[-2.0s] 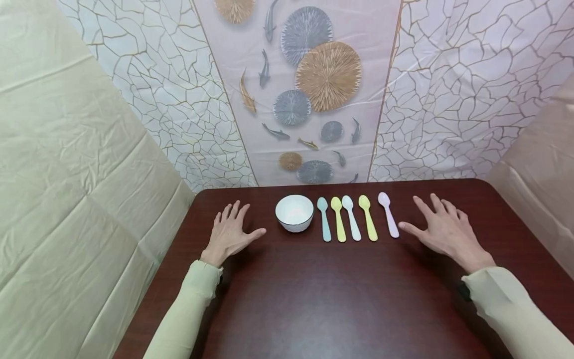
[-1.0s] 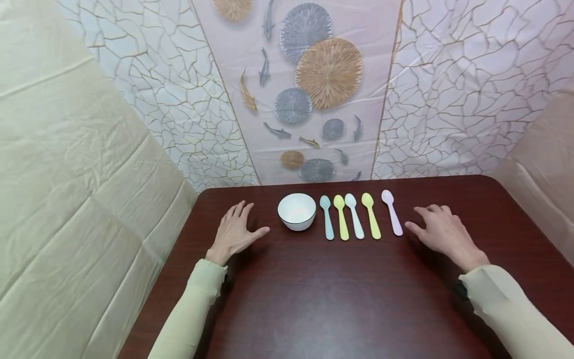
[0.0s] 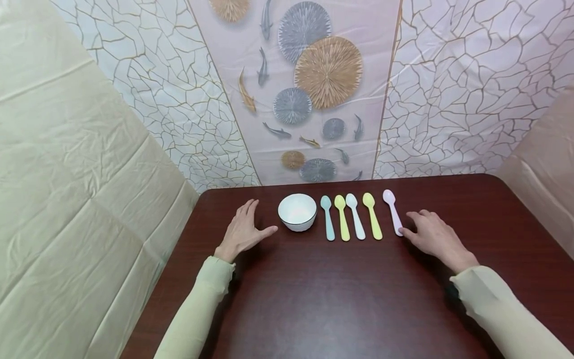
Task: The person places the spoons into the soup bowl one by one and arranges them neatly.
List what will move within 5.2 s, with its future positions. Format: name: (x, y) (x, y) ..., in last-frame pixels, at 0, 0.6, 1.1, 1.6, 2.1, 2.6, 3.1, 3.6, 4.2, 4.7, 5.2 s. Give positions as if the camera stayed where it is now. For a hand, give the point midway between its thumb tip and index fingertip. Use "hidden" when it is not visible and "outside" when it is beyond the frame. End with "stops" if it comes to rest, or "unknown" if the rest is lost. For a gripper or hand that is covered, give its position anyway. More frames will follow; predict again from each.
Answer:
pink plastic spoon: (393, 211) (393, 211) (393, 211) (393, 210) (391, 209) (391, 209) (395, 205) (398, 198) (390, 197) (377, 199) (362, 199)
left hand: (273, 213) (284, 211) (294, 208) (300, 206) (300, 207) stops
right hand: (409, 221) (405, 229) (402, 230) (402, 229) (400, 230) (401, 228) (406, 220) (411, 210) (409, 206) (401, 204) (388, 202)

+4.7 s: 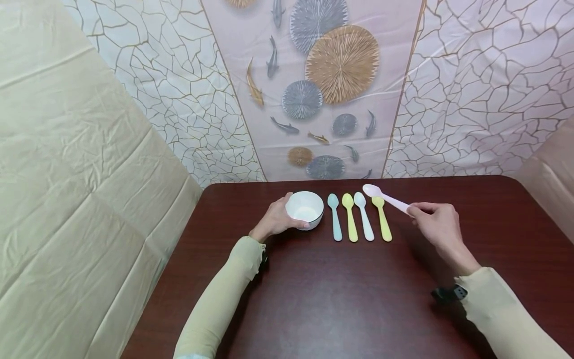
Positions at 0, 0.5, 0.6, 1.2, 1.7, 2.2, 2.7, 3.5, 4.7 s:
pink plastic spoon: (388, 199) (372, 199) (369, 199) (355, 202) (344, 205) (336, 206) (326, 210) (316, 215) (314, 214)
right hand: (413, 205) (400, 204) (397, 203) (383, 205) (371, 207) (362, 206) (351, 210) (339, 211) (332, 211)

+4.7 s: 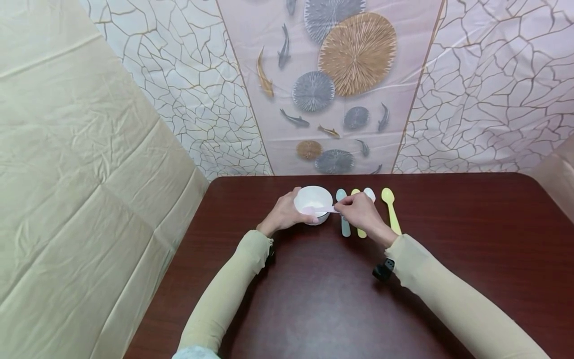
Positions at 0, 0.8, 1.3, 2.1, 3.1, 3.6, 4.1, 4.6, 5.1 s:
right hand: (341, 207) (340, 207) (346, 205) (355, 207) (371, 208) (383, 212) (392, 216) (396, 220) (400, 222)

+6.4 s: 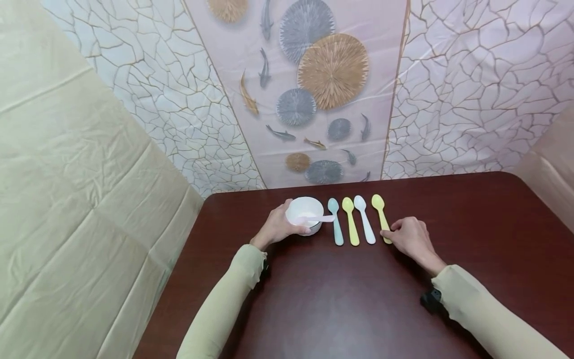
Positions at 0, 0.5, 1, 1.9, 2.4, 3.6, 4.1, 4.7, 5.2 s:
right hand: (390, 232) (390, 234) (390, 234) (389, 235) (389, 234) (392, 229) (394, 224) (394, 219) (394, 215)

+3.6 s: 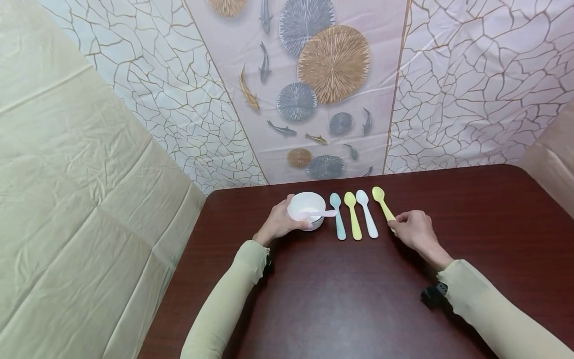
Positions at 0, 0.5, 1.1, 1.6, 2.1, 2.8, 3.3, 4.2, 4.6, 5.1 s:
yellow plastic spoon: (386, 209) (387, 205) (384, 204) (381, 202) (377, 201) (368, 199) (359, 198) (344, 200) (340, 201) (333, 204)
right hand: (395, 223) (397, 218) (397, 213) (396, 209) (395, 207) (391, 202) (384, 199) (370, 199) (364, 200) (358, 200)

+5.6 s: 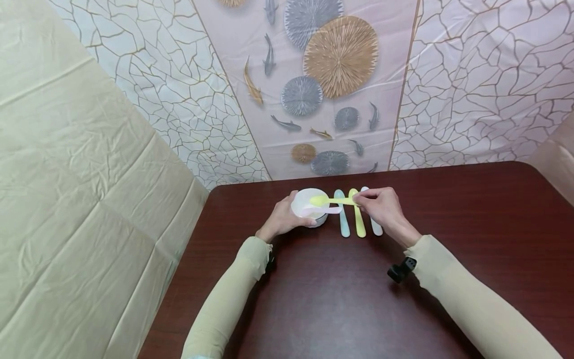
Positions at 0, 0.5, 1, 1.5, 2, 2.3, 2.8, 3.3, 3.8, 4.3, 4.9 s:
yellow plastic spoon: (335, 200) (329, 203) (325, 204) stops
right hand: (358, 197) (353, 198) (348, 198) (344, 200) (342, 200) (341, 200) (342, 201) (348, 200) (354, 199) (365, 200) (370, 203)

